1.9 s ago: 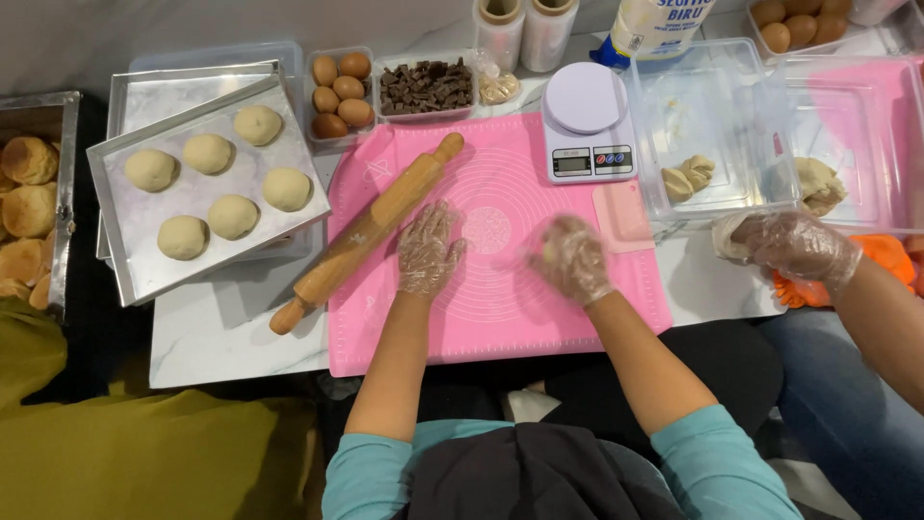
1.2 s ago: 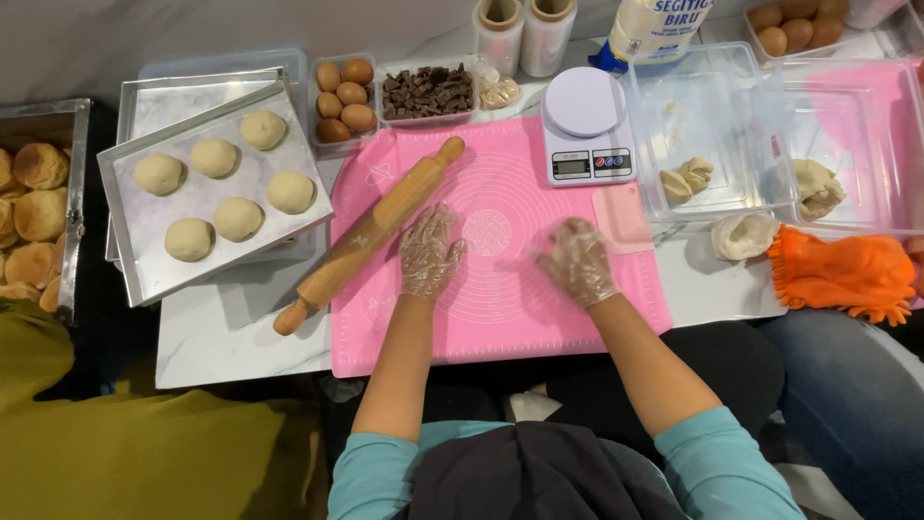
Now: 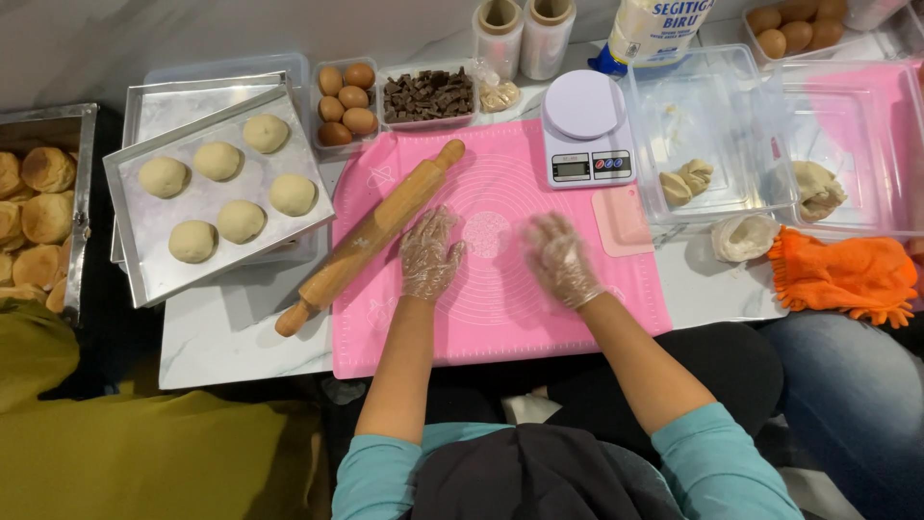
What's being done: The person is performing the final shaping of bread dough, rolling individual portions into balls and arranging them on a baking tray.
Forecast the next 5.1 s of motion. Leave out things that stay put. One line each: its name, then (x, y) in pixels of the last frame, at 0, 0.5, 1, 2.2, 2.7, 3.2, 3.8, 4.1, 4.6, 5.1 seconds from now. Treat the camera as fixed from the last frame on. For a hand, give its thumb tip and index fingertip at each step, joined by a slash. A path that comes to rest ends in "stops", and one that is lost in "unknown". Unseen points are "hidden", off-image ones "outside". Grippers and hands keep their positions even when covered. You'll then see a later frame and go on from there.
small pale dough ball: (550, 269) (543, 276) hidden hidden (564, 261) (544, 247) (553, 256) (558, 261) (547, 244) (545, 272)
right hand: (528, 252)/(531, 232) (511, 292)/(509, 267) (530, 250)/(549, 230) (523, 268)/(530, 250) (530, 287)/(543, 260) (527, 253)/(528, 240) (519, 273)/(522, 250) (526, 290)/(538, 251) (532, 251)/(539, 231) (532, 264)/(535, 243)

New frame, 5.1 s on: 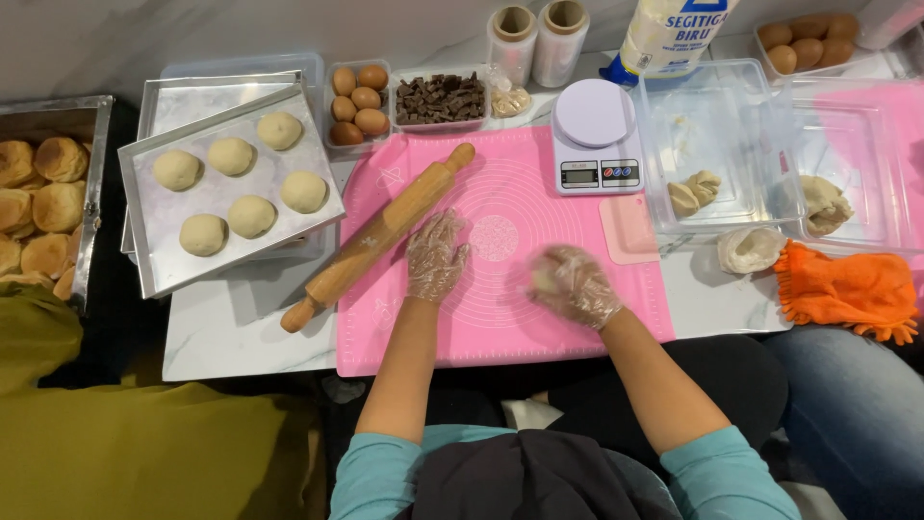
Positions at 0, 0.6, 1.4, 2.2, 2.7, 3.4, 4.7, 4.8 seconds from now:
small pale dough ball: (549, 276) (542, 256) (530, 282) (561, 267) (547, 265) (525, 262) stops
left hand: (463, 247)/(465, 224) (463, 247)/(465, 223) (463, 248)/(464, 224) (464, 246)/(464, 222) (463, 245)/(465, 222) (511, 277)/(519, 236) (497, 292)/(504, 228) (497, 291)/(506, 231)
right hand: (536, 268)/(540, 248) (531, 260)/(536, 247) (520, 286)/(520, 257) (532, 290)/(548, 252) (528, 255)/(533, 236) (505, 298)/(549, 241) (513, 289)/(543, 236) (513, 281)/(543, 228)

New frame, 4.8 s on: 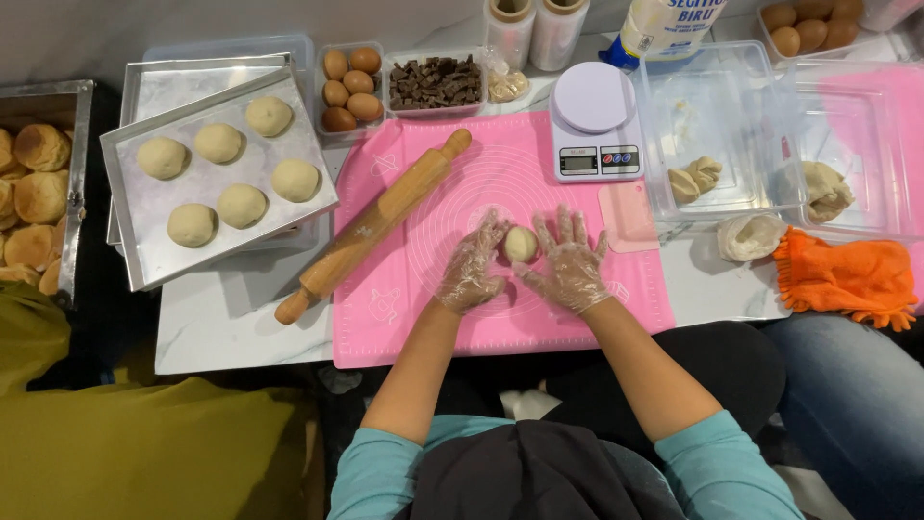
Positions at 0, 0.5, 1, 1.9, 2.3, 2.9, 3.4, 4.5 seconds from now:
left hand: (497, 279)/(506, 218) (515, 284)/(508, 219) (515, 268)/(518, 221) (515, 280)/(503, 214) (520, 266)/(511, 200) (517, 256)/(506, 204) (510, 249)/(499, 211) (461, 222)/(461, 206)
right hand: (513, 269)/(543, 215) (501, 278)/(536, 228) (511, 267)/(529, 210) (508, 274)/(547, 219) (528, 265)/(534, 219) (545, 263)/(540, 238) (529, 266)/(548, 242) (525, 270)/(522, 242)

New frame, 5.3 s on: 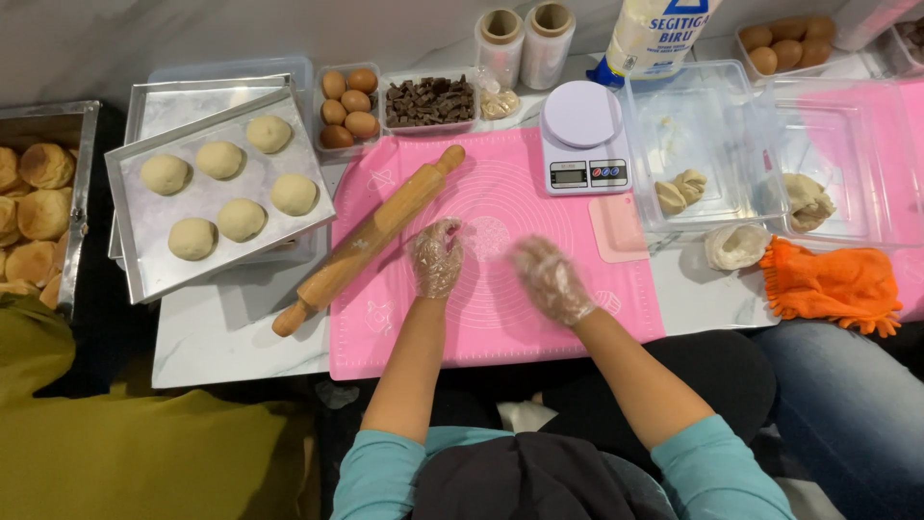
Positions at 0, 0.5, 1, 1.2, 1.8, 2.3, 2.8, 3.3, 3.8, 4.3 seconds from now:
small pale dough ball: hidden (547, 281) (537, 284) (532, 286) hidden hidden (535, 251) (529, 239) (528, 237) (523, 254)
left hand: (457, 238)/(460, 226) (458, 238)/(461, 225) (459, 238)/(462, 226) (458, 237)/(461, 226) (460, 238)/(463, 227) (460, 238)/(463, 228) (501, 289)/(512, 231) (498, 272)/(493, 216) (517, 271)/(523, 252) (512, 276)/(511, 218)
right hand: (530, 262)/(527, 252) (527, 300)/(523, 261) (535, 246)/(544, 231) (508, 301)/(505, 278) (524, 255)/(526, 246) (512, 292)/(509, 276) (510, 291)/(563, 236) (521, 277)/(566, 222) (519, 270)/(554, 219) (518, 274)/(523, 230)

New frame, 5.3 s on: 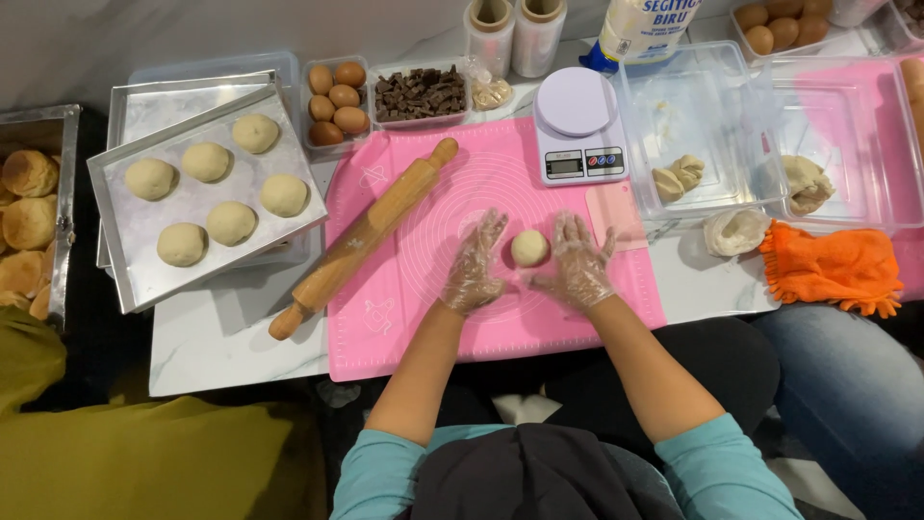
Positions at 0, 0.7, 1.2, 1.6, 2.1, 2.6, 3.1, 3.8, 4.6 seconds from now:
small pale dough ball: (528, 248) (527, 245) (525, 243) (524, 243) (530, 249) (532, 254) (530, 257) (512, 273) hidden
left hand: (528, 284)/(490, 205) (512, 269)/(507, 217) (512, 269)/(513, 223) (502, 271)/(502, 216) (511, 277)/(503, 217) (525, 286)/(514, 217) (518, 289)/(518, 231) (470, 249)/(462, 206) (456, 235)/(450, 209)
right hand: (518, 285)/(546, 219) (527, 271)/(542, 226) (517, 266)/(547, 219) (506, 299)/(506, 252) (529, 277)/(536, 231) (522, 283)/(534, 227) (513, 284)/(546, 230) (496, 283)/(491, 266) (532, 252)/(546, 234)

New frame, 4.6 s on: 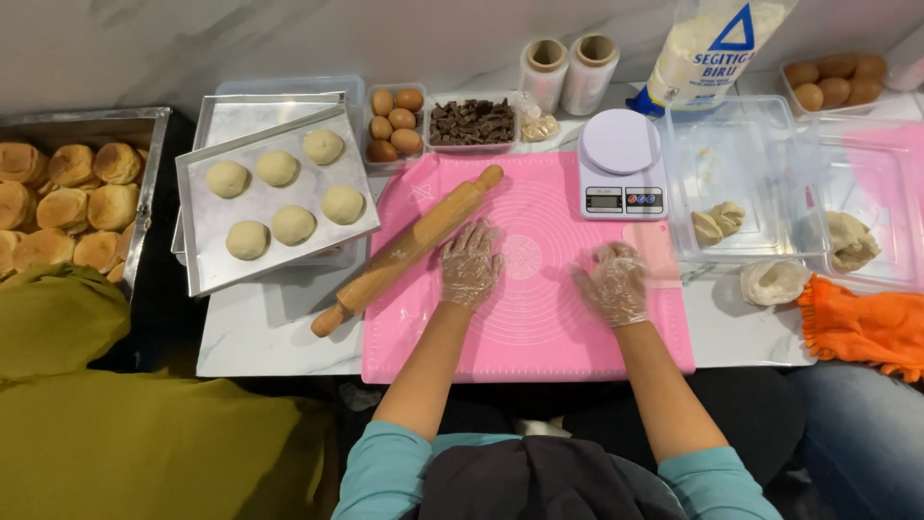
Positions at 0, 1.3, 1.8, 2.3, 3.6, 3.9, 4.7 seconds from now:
small pale dough ball: hidden (555, 300) hidden hidden (517, 273) (517, 271) (530, 273)
left hand: (495, 256)/(492, 231) (499, 257)/(493, 230) (500, 260)/(494, 232) (550, 343)/(537, 275) (495, 250)/(521, 247) (486, 253)/(517, 244) (512, 253)/(536, 245)
right hand: (567, 279)/(581, 263) (540, 305)/(538, 290) (572, 293)/(584, 286) (542, 308)/(548, 280) (511, 308)/(531, 258) (509, 309)/(529, 259) (518, 292)/(535, 248)

